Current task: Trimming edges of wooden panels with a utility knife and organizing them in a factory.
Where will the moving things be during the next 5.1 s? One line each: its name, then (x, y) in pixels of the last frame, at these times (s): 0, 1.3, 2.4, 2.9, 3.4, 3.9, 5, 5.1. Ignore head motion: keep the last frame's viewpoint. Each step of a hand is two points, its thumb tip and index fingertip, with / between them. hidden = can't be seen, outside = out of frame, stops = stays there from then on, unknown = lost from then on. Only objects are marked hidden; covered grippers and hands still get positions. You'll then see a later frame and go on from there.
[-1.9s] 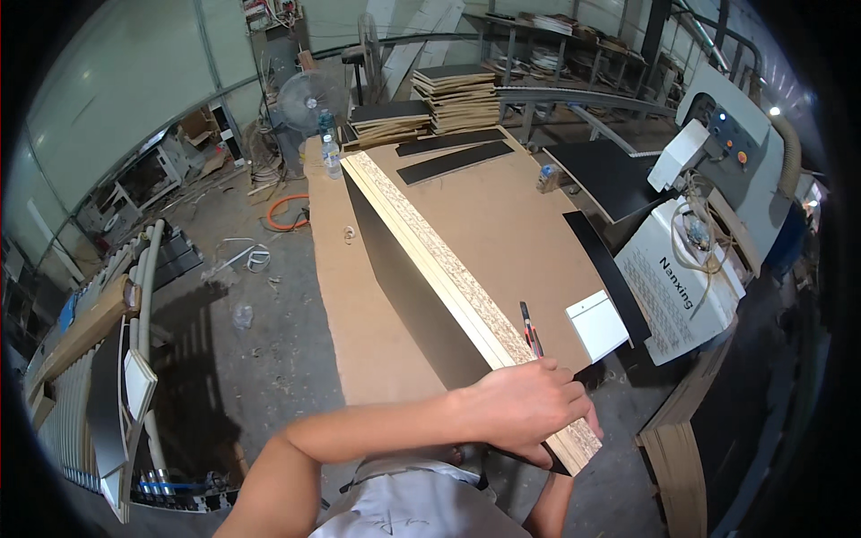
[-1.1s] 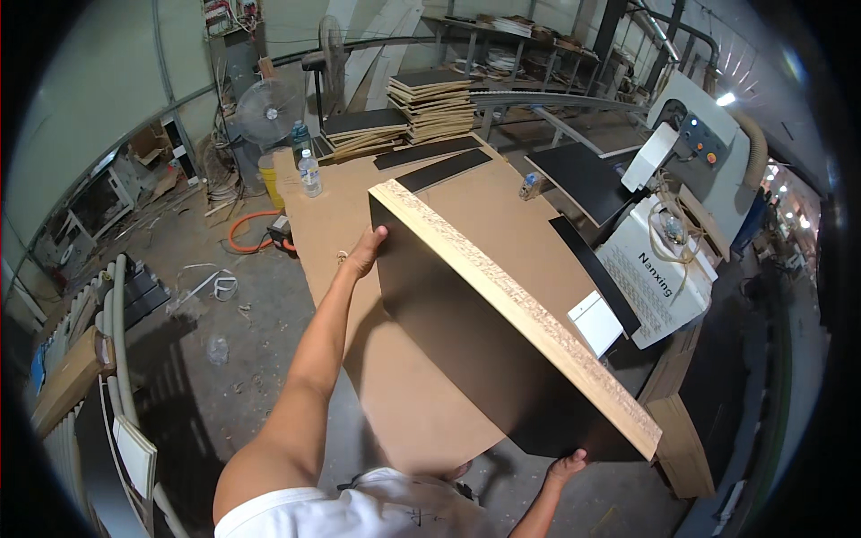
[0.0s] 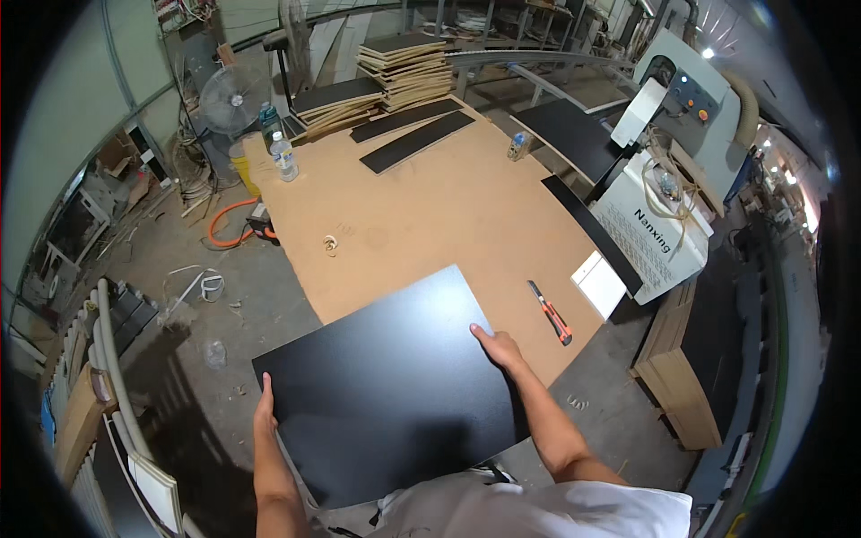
black panel pair with banded edges: (387, 386) (424, 383) (602, 482) (669, 472) (728, 428) (741, 424) (745, 402) (745, 398)
left hand: (266, 372)/(279, 385) (296, 394)/(299, 397) (485, 437)/(481, 424) (619, 392)/(615, 389) (706, 365)/(699, 372) (730, 370)/(724, 376) (713, 384)/(704, 390) (713, 382)/(704, 389)
right hand: (473, 327)/(491, 343) (516, 424)/(535, 421) (610, 526)/(598, 522) outside (675, 520)/(660, 520) (702, 497)/(690, 498) (723, 452)/(717, 463) (725, 446)/(720, 456)

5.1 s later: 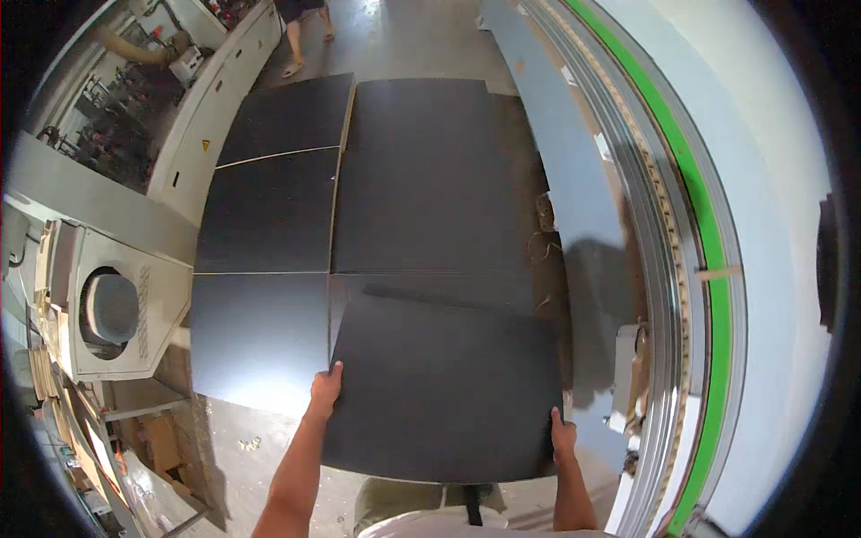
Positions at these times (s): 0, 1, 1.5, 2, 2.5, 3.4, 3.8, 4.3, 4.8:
black panel pair with banded edges: (444, 390) (444, 205) (433, 213) (432, 215) (381, 230) hidden hidden hidden hidden
left hand: (339, 365)/(335, 382) (375, 204)/(352, 191) (364, 245)/(346, 227) (371, 473)/(347, 474) outside outside outside outside unknown
right hand: (553, 412)/(556, 428) (539, 208)/(548, 220) (528, 228)/(533, 240) (535, 239)/(550, 242) (427, 416)/(433, 404) (267, 478)/(276, 470) (186, 523)/(189, 521) outside outside

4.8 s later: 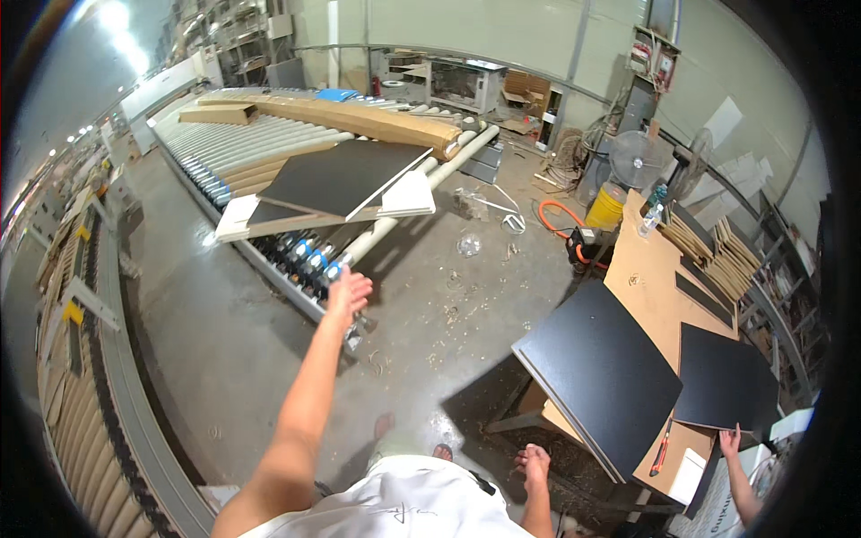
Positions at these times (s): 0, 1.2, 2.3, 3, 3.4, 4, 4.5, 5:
black panel with white edge: (343, 176) (341, 215) (600, 376) (672, 366) (661, 347) (664, 342) (653, 300) (637, 307)
left hand: (344, 266)/(363, 277) (256, 290)/(256, 290) (474, 267)/(476, 277) (537, 231)/(538, 261) (517, 225)/(511, 234) (521, 231)/(516, 225) (589, 213)/(569, 176) (559, 190)/(584, 206)
right hand: (530, 447)/(526, 448) (368, 234)/(365, 243) (624, 397)/(616, 399) (718, 422)/(735, 430) (729, 398)/(744, 400) (738, 387)/(750, 386) (745, 396)/(750, 391) (743, 399)/(754, 398)

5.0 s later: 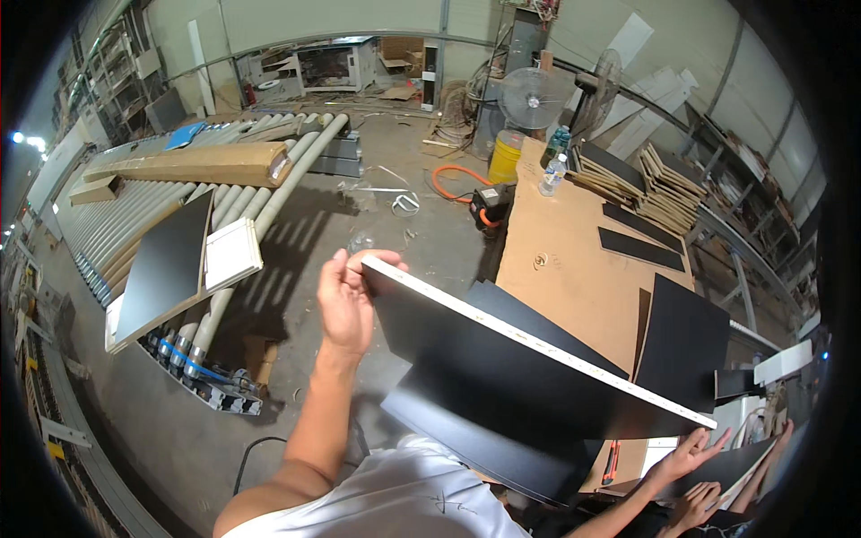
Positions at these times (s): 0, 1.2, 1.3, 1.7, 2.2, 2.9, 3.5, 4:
black panel pair with raw chipboard edges: (491, 417) (491, 417) (491, 417) (491, 417) (491, 417) (491, 417) (491, 417) (528, 398)
black panel with white edge: (518, 377) (532, 429) (540, 428) (584, 428) (602, 436) (641, 433) (689, 479) (689, 479)
left hand: (342, 252)/(395, 258) (465, 184)/(462, 216) (519, 190)/(514, 219) (653, 211)/(657, 236) (696, 263)/(687, 254) (590, 451)/(607, 424) (474, 395)/(471, 355) (432, 369)/(416, 334)
right hand: (703, 432)/(720, 425) outside/(606, 535) outside outside outside (629, 531)/outside (584, 462)/(616, 461) (484, 463)/(520, 456)

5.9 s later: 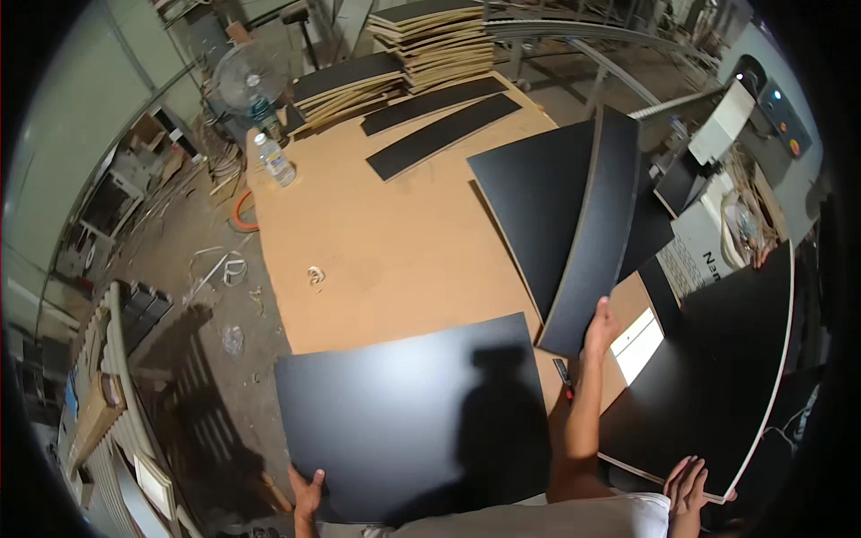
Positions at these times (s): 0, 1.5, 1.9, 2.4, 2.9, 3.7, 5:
narrow black strip: (599, 229) (347, 215) stops
narrow black strip: (677, 182) (676, 180) (629, 221) (444, 220) (385, 235) stops
single black chipboard panel: (545, 208) (545, 208) (545, 208) (545, 208) (545, 208) (544, 246) (425, 449)
left hand: (322, 474)/(292, 459) (313, 479)/(289, 463) (315, 479)/(285, 465) (313, 423)/(279, 412) (464, 279)/(457, 277) (450, 252)/(451, 275) (307, 444)/(289, 420)
right hand: (603, 299)/(593, 316) (673, 220)/(669, 221) (620, 248)/(614, 245) (469, 283)/(474, 272) (508, 324)/(509, 318) (611, 301)/(597, 296) (527, 425)/(551, 415)

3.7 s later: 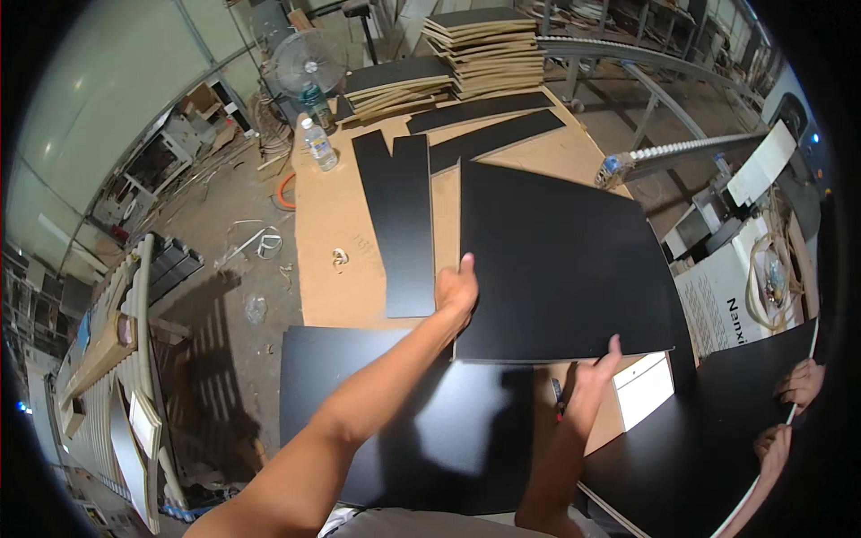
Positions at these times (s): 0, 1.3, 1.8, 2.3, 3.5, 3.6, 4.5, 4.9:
black panel pair with raw chipboard edges: (410, 424) (415, 422) (402, 438) (393, 445) (385, 479) (393, 437) outside (360, 535)
single black chipboard panel: (558, 266) (405, 442) (372, 462) (360, 475) outside (391, 506) outside outside
orange and black utility knife: (560, 399) (560, 399) (560, 399) (560, 399) (560, 399) (560, 399) (561, 431) (540, 452)
left hand: (469, 257)/(468, 280) (300, 412)/(290, 388) (296, 431)/(291, 408) (264, 390)/(278, 396) (131, 468)/(101, 414) outside/(167, 537) outside outside
right hand: (620, 334)/(608, 327) (512, 441)/(539, 437) (492, 505)/(515, 499) (505, 503)/(515, 499) (504, 536)/(529, 510) outside/(517, 513) (559, 434)/(572, 436) (522, 471)/(528, 469)

